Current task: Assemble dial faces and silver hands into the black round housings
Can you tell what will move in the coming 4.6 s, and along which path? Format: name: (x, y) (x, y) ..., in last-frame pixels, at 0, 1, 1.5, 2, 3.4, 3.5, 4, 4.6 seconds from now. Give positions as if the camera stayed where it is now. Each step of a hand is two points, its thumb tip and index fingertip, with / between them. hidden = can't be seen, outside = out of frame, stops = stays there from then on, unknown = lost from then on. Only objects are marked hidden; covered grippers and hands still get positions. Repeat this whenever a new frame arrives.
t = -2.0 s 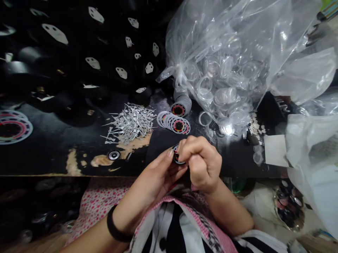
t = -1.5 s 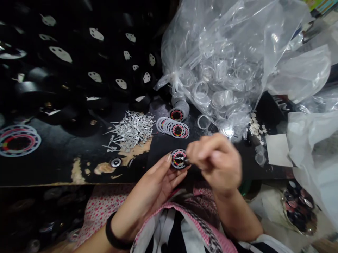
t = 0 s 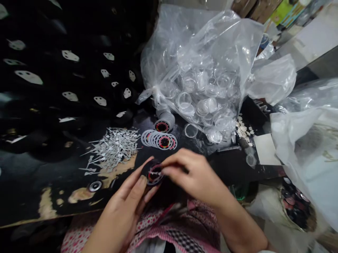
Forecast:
black round housing with dial: (154, 172) (153, 180) (156, 182) (149, 190) hidden hidden hidden hidden
clear plastic cover: (191, 131) (157, 184) (158, 185) (151, 196) hidden hidden hidden hidden
left hand: (147, 172)/(148, 159) (157, 181)/(157, 159) (162, 183)/(163, 160) (153, 194)/(153, 167) unknown
right hand: (170, 159)/(167, 158) (155, 158)/(153, 169) (157, 153)/(161, 171) (148, 160)/(151, 181) unknown

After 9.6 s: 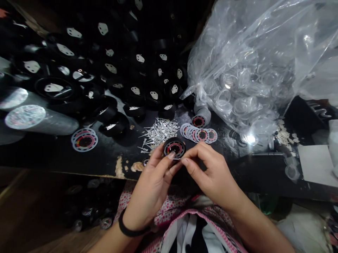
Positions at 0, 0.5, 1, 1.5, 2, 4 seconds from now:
black round housing: (174, 149) (176, 157) (175, 166) (174, 172) (168, 159) (202, 163)
red and black dial face: (174, 150) (177, 159) (174, 160) (171, 160) (168, 161) (202, 163)
silver pointer needle: (177, 159) (177, 162) (178, 173) (173, 167) (170, 162) (201, 163)
metal pressing tool: (267, 154) (267, 154) (267, 154) (267, 154) hidden (241, 171)
left hand: (177, 150)/(173, 143) (178, 161)/(174, 153) (179, 173)/(174, 164) (176, 179)/(174, 163) (172, 160)/(170, 152) (199, 162)/(201, 160)
right hand: (183, 158)/(184, 164) (184, 161)/(185, 167) (186, 171)/(188, 179) (184, 174)/(189, 186) (249, 155)/(245, 165) (234, 185)/(239, 205)

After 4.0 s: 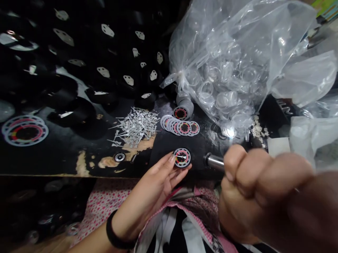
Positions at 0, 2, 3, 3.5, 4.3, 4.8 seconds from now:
black round housing: (182, 157) (166, 148) (169, 153) (166, 164) (160, 164) (160, 157)
red and black dial face: (182, 157) hidden (169, 153) (163, 164) (154, 165) (160, 157)
silver pointer needle: (181, 157) hidden (169, 153) hidden hidden (161, 158)
metal pressing tool: (215, 162) (246, 147) stops
clear plastic cover: hidden hidden (189, 137) (195, 140) (196, 143) (204, 137)
left hand: (179, 156)/(182, 154) (166, 152)/(161, 141) (158, 146)/(169, 141) (166, 162)/(170, 160) (159, 160)/(168, 158) (163, 155)/(166, 153)
right hand: (206, 175)/(211, 195) (175, 149)/(175, 153) (197, 134)/(189, 124) (200, 136)/(194, 126) (202, 138)/(196, 129) (208, 133)/(204, 126)

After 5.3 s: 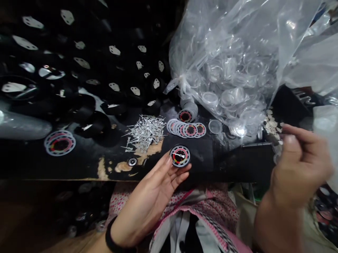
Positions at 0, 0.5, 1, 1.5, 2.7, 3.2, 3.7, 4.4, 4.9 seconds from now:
black round housing: (180, 156) (193, 162) (193, 164) (193, 165) (183, 173) (184, 157) (179, 156) (172, 168) hidden
red and black dial face: (180, 156) (193, 162) (193, 164) (193, 165) (180, 173) (184, 157) (179, 156) hidden hidden
silver pointer needle: (180, 155) (192, 161) (193, 163) (193, 164) hidden (184, 157) (180, 155) hidden hidden
metal pressing tool: (256, 145) (208, 163) (194, 163) (204, 161) (253, 145) stops
clear plastic cover: (215, 126) (215, 126) (215, 126) (215, 126) (215, 126) (216, 126) (178, 154) (174, 171) hidden
left hand: (172, 158)/(177, 153) (190, 161)/(195, 158) (190, 161)/(194, 156) (191, 163)/(194, 157) (183, 168)/(188, 164) (179, 157)/(181, 152) (170, 154)/(178, 151) (176, 174)/(176, 159) (96, 138)/(85, 120)

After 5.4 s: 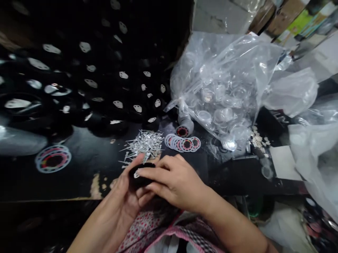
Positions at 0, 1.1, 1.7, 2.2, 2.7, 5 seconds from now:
black round housing: (143, 175) (150, 168) (161, 165) (165, 169) hidden hidden
red and black dial face: (187, 145) (177, 162) (183, 153) (165, 173) hidden hidden
left hand: (133, 171)/(140, 156) (138, 165)/(151, 157) (149, 165)/(159, 158) (158, 174)/(160, 160) unknown
right hand: (147, 185)/(141, 170) (181, 157)/(182, 158) (184, 149)/(179, 149) (165, 165)/(173, 165) (157, 161)/(156, 162) (188, 169)/(199, 178)

